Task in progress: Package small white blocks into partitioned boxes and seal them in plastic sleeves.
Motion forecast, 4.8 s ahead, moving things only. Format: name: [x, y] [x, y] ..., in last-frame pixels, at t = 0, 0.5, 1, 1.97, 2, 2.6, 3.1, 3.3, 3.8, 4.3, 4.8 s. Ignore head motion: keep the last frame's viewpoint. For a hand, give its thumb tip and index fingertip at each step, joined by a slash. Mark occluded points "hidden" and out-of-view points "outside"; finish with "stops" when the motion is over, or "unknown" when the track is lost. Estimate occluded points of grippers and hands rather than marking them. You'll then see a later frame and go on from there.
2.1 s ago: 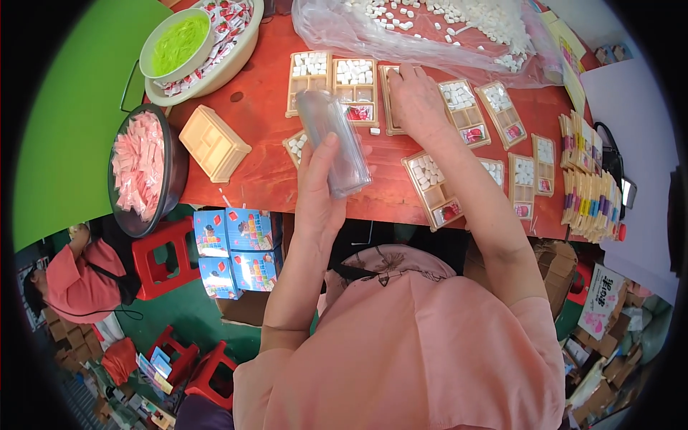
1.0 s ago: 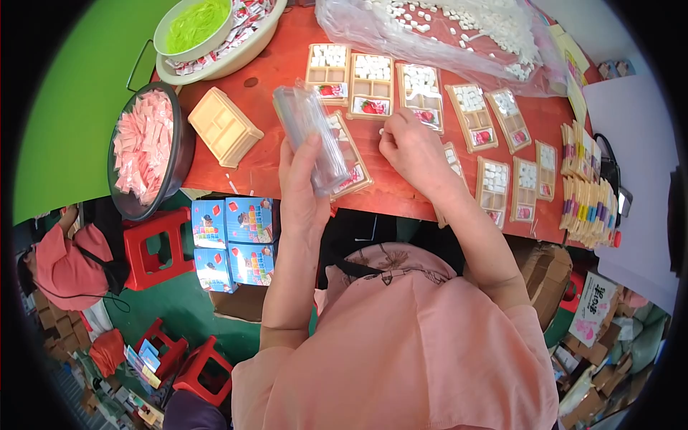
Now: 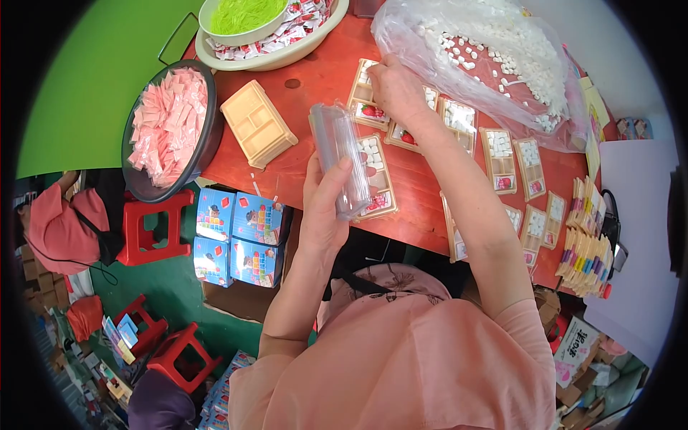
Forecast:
stack of clear plastic lids: [340, 159] [323, 158] [354, 151] [373, 106] [374, 105] [399, 121] [384, 124] [367, 135] [365, 148] [358, 156] [368, 156]
clear plastic lid: hidden hidden hidden [421, 121] [422, 120] [426, 129] [417, 128] [416, 126] stops
left hand: [347, 157]/[342, 143] [325, 155]/[326, 139] [368, 154]/[353, 133] [396, 105]/[366, 95] [395, 102]/[366, 93] [421, 120]/[394, 112] [408, 123]/[383, 113] [385, 130]/[366, 118] [379, 145]/[366, 132] [369, 151]/[362, 140] [379, 152]/[370, 141]
right hand: [372, 77]/[375, 74] [363, 96]/[362, 79] [366, 131]/[359, 137] [440, 101]/[434, 106] [439, 100]/[432, 104] [441, 113]/[440, 118] [426, 131]/[443, 121] [401, 134]/[425, 113] [396, 142]/[428, 118] [389, 130]/[413, 111] [397, 125]/[419, 109]

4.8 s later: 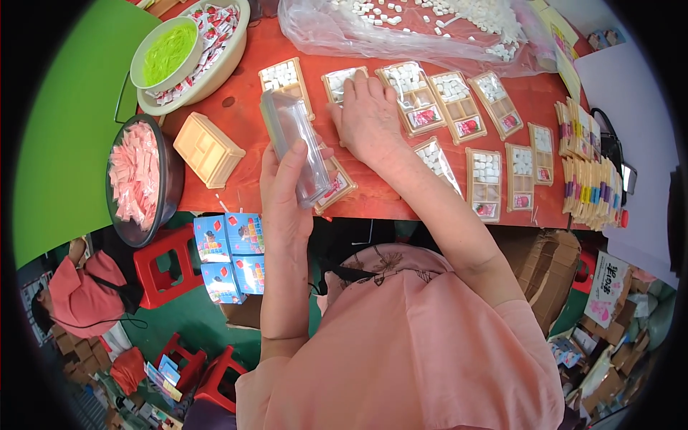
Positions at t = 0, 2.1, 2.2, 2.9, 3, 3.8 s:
stack of clear plastic lids: [296, 147] [274, 152] [274, 154] [285, 153] [286, 152] [299, 155]
left hand: [298, 140]/[298, 132] [247, 155]/[284, 164] [246, 155]/[285, 166] [246, 160]/[298, 151] [248, 159]/[300, 152] [295, 154]/[296, 137]
right hand: [332, 105]/[350, 81] [276, 163]/[280, 170] [277, 164]/[280, 170] [282, 171]/[283, 177] [284, 170]/[284, 176] [308, 166]/[303, 174]

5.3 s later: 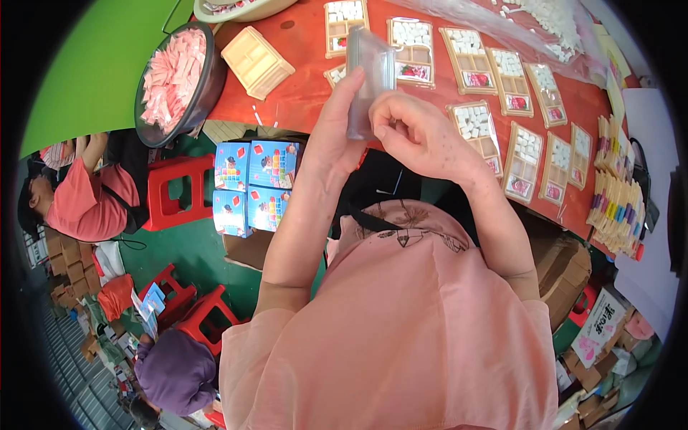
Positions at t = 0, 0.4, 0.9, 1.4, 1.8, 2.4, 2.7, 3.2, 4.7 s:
stack of clear plastic lids: [370, 82] [377, 88] [383, 92] [384, 93] [376, 82] [175, 45] [183, 64] [182, 74] [182, 74]
clear plastic lid: hidden hidden hidden hidden [401, 88] [419, 94] [407, 67] [383, 82] [369, 103]
left hand: [353, 69]/[380, 72] [366, 81]/[383, 73] [371, 91]/[385, 77] [378, 94]/[384, 75] [380, 78]/[370, 67] [189, 46]/[178, 56] [198, 54]/[178, 58] [358, 75]/[383, 63] [350, 85]/[382, 70]
right hand: [379, 131]/[382, 130] [383, 76]/[372, 86] [393, 78]/[379, 88] [393, 75]/[381, 85] [404, 68]/[400, 73] [451, 58]/[451, 50] [418, 52]/[422, 34] [384, 74]/[374, 74] [377, 95]/[367, 99]

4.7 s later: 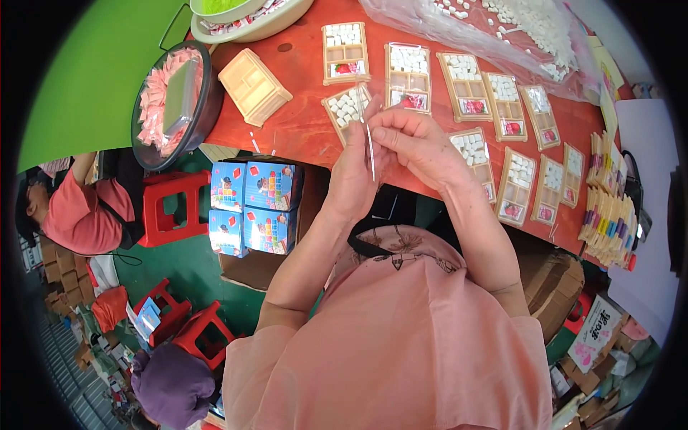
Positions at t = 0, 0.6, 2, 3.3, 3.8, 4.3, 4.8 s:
clear plastic lid: [368, 134] [357, 120] [343, 53] [335, 49] stops
yellow sheet of sticker labels: hidden hidden hidden [629, 137] [629, 137] [618, 108] [614, 67]
left hand: [350, 117]/[380, 99] [341, 91]/[343, 81] [353, 70]/[335, 46] [380, 129]/[362, 96] [452, 166]/[454, 136] [455, 133]/[456, 111] [541, 64]/[535, 64]
right hand: [376, 127]/[366, 130] [354, 114]/[348, 115] [360, 51]/[350, 42] [424, 166]/[448, 139] [530, 138]/[543, 122] [593, 112]/[598, 108] [600, 90]/[603, 82]

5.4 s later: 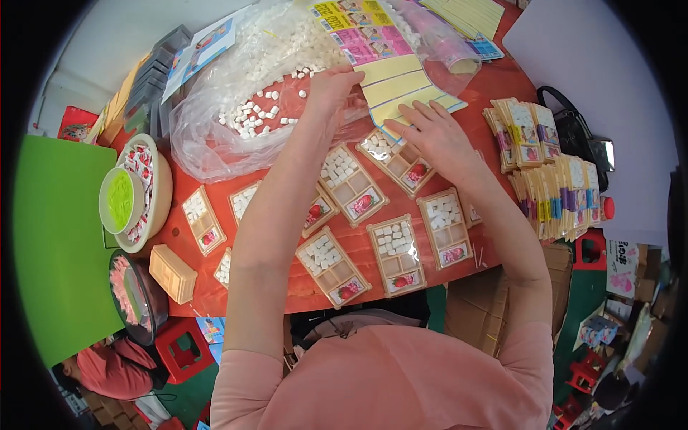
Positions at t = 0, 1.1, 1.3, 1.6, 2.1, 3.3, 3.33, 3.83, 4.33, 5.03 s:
yellow sheet of sticker labels: [385, 62] [219, 89] [214, 89] [207, 85] [220, 88] [254, 149] stops
pink label strip: [372, 43] [218, 80] [215, 80] [208, 77] [215, 80] [221, 258] [225, 257] [266, 301] [267, 298] [249, 277]
left hand: [362, 72]/[366, 71] [249, 85]/[252, 84] [244, 87]/[247, 84] [238, 87]/[241, 80] [239, 91]/[245, 88] [212, 272]/[240, 258] [215, 277]/[244, 266] [249, 314]/[275, 314] [242, 318]/[250, 307] [235, 296]/[241, 299]
right hand: [415, 139]/[390, 120] [252, 81]/[244, 73] [257, 84]/[245, 76] [249, 82]/[244, 75] [247, 71]/[246, 67] [262, 297]/[244, 302] [263, 305]/[245, 309] [266, 281]/[258, 256] [279, 274]/[271, 257] [260, 252]/[255, 243]

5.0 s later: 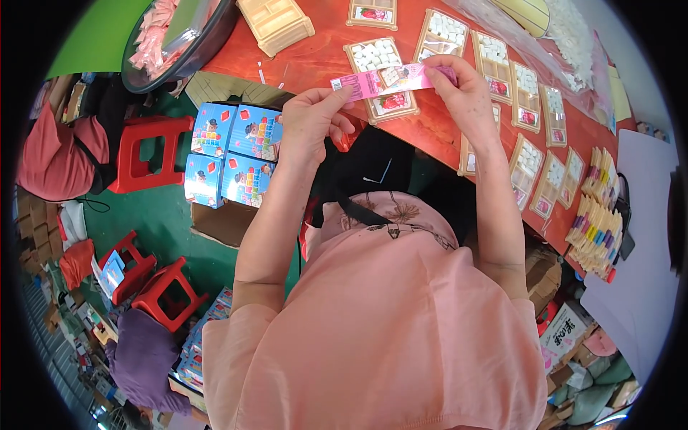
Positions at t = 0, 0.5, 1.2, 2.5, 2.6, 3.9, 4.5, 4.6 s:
pink label strip: [389, 81] [374, 81] [367, 119] [391, 138] [394, 139] [443, 147] [592, 178] [605, 175]
partitioned box with white blocks: [381, 80] [381, 80] [371, 116] [420, 128] [423, 129] [472, 136] [608, 179] [616, 177]
left hand: [348, 87]/[345, 98] [343, 86]/[343, 99] [348, 123]/[350, 124] [395, 143]/[399, 139] [397, 144]/[400, 139] [431, 142]/[429, 111] [466, 138]/[470, 132] [453, 130]/[457, 125]
right hand: [430, 70]/[426, 60] [420, 73]/[409, 65] [405, 123]/[390, 106] [420, 141]/[405, 130] [419, 142]/[404, 130] [432, 160]/[466, 114] [586, 179]/[602, 172] [601, 176]/[616, 173]

